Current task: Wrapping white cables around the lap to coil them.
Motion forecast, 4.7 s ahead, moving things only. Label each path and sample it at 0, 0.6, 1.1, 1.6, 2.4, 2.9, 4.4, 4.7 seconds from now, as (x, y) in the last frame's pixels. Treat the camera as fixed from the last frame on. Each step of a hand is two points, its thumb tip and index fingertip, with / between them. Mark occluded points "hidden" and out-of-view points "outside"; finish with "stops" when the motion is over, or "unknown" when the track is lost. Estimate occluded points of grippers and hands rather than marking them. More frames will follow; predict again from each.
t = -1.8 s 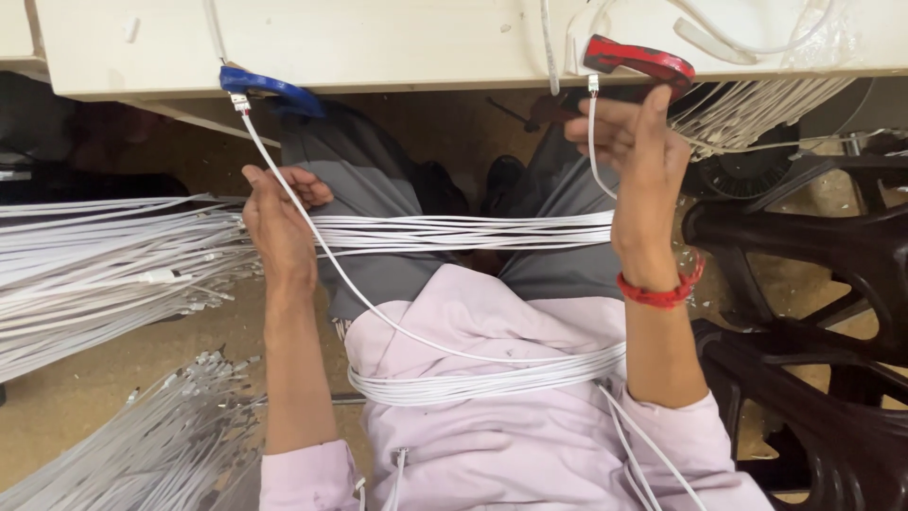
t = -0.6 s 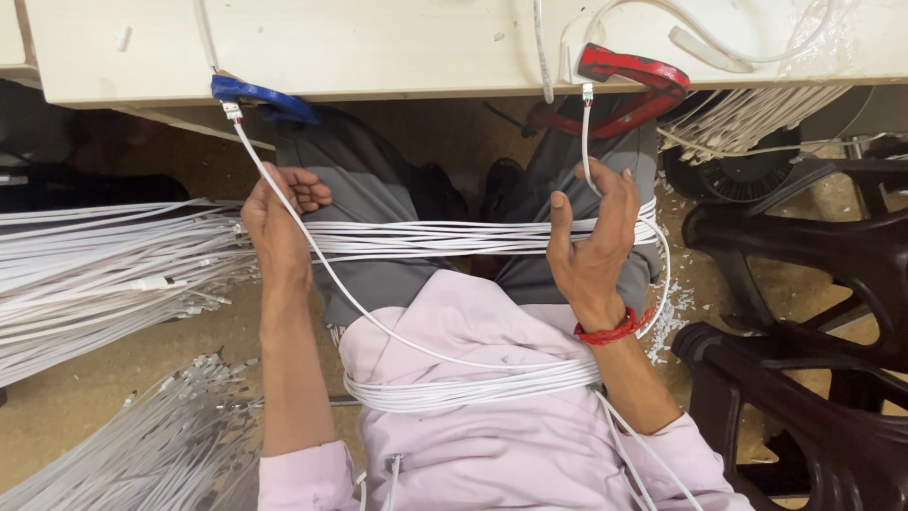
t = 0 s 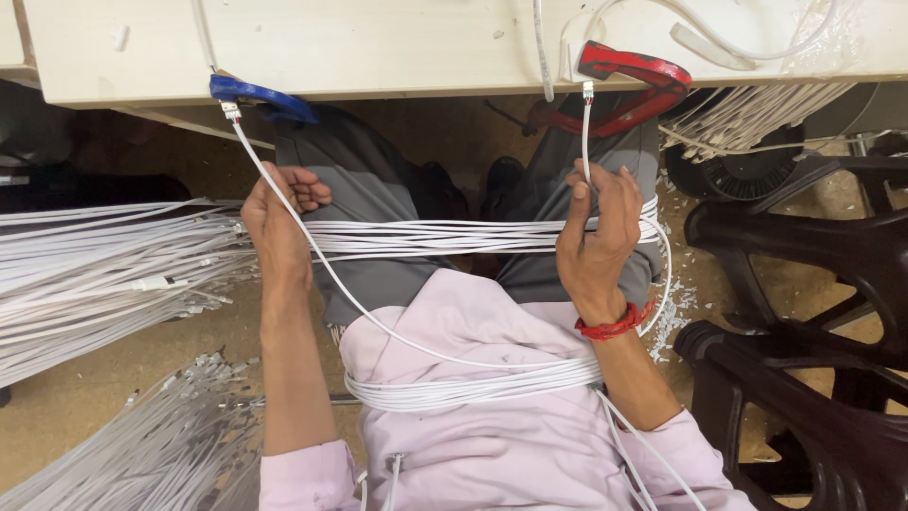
white cable with connectors: (490, 365) (487, 365) (486, 364) (486, 365) (482, 366) (481, 369) (505, 293) (479, 266)
left hand: (266, 164)/(312, 180) (267, 165)/(311, 179) (267, 167)/(310, 181) (267, 166)/(311, 182) (178, 82)/(256, 109) (211, 82)/(250, 110) (57, 169)/(94, 150) (52, 171)/(62, 193)
right hand: (584, 182)/(581, 165) (577, 185)/(582, 166) (594, 188)/(589, 178) (586, 190)/(583, 178) (596, 71)/(563, 98) (554, 135)/(531, 158) unknown

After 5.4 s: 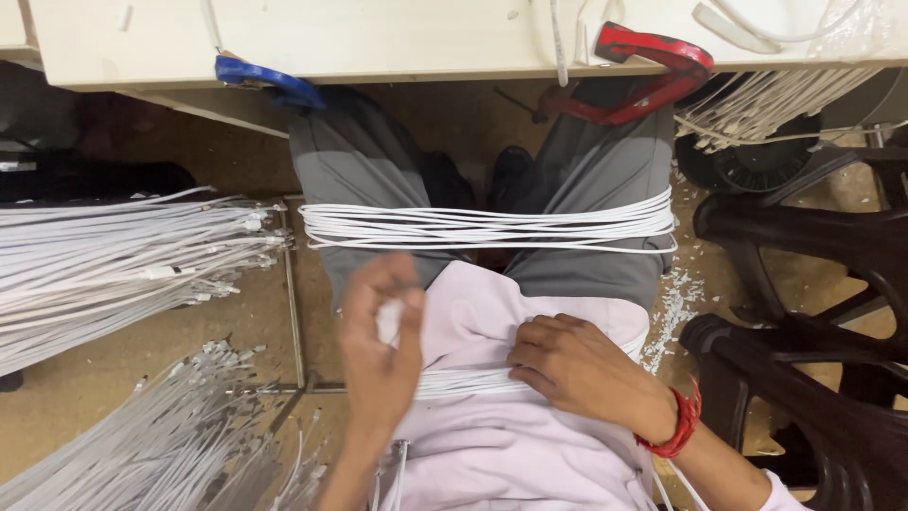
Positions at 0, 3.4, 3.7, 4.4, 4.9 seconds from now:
left hand: (419, 290)/(408, 267) (266, 201)/(275, 187) (266, 123)/(301, 139) (249, 87)/(288, 101) (249, 68)/(286, 82)

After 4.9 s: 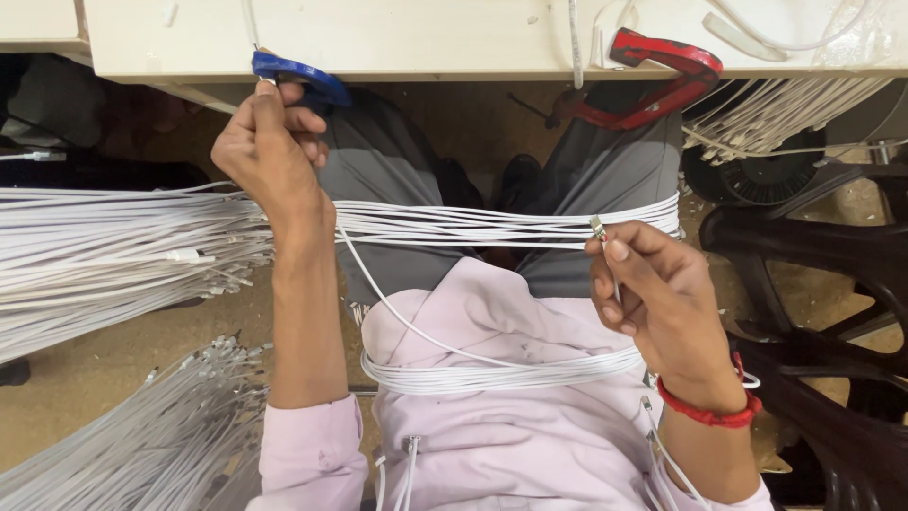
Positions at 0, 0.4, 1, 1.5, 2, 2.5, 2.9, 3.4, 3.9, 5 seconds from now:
left hand: (267, 82)/(301, 96) (264, 75)/(299, 90) (265, 98)/(312, 116) (258, 106)/(309, 123) (253, 111)/(306, 127) (209, 156)/(304, 147) (256, 192)/(323, 172) (270, 195)/(329, 180) stops
right hand: (614, 245)/(595, 252) (611, 140)/(593, 148) (627, 85)/(615, 110) (620, 82)/(611, 109) (624, 78)/(608, 97) (624, 67)/(603, 87) (661, 73)/(601, 94) (638, 177)/(626, 171) (616, 186)/(619, 175) (609, 183)/(614, 177)

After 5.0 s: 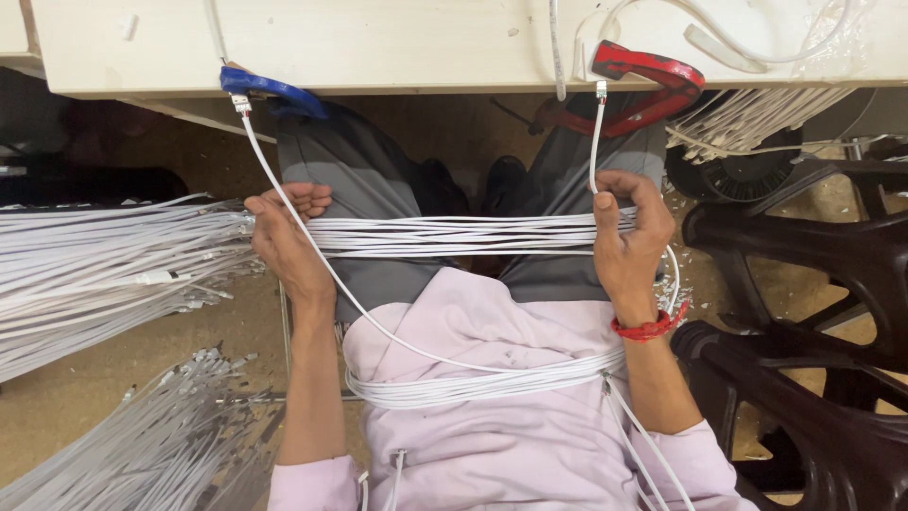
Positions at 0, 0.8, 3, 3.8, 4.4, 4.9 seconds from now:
white cable with connectors: (494, 369) (495, 369) (496, 251) (490, 262) stops
bundle of white cables: (490, 386) (490, 386) (490, 386) (490, 386) (496, 386) (520, 372)
left hand: (248, 203)/(310, 190) (239, 84)/(279, 110) (65, 168)/outside (388, 289)/(369, 252) (471, 386)/(465, 364) (455, 399)/(437, 376)
right hand: (598, 189)/(603, 181) (610, 74)/(573, 94) (878, 228)/(861, 229) (522, 392)/(528, 380) (517, 398)/(521, 373) (592, 383)/(613, 362)

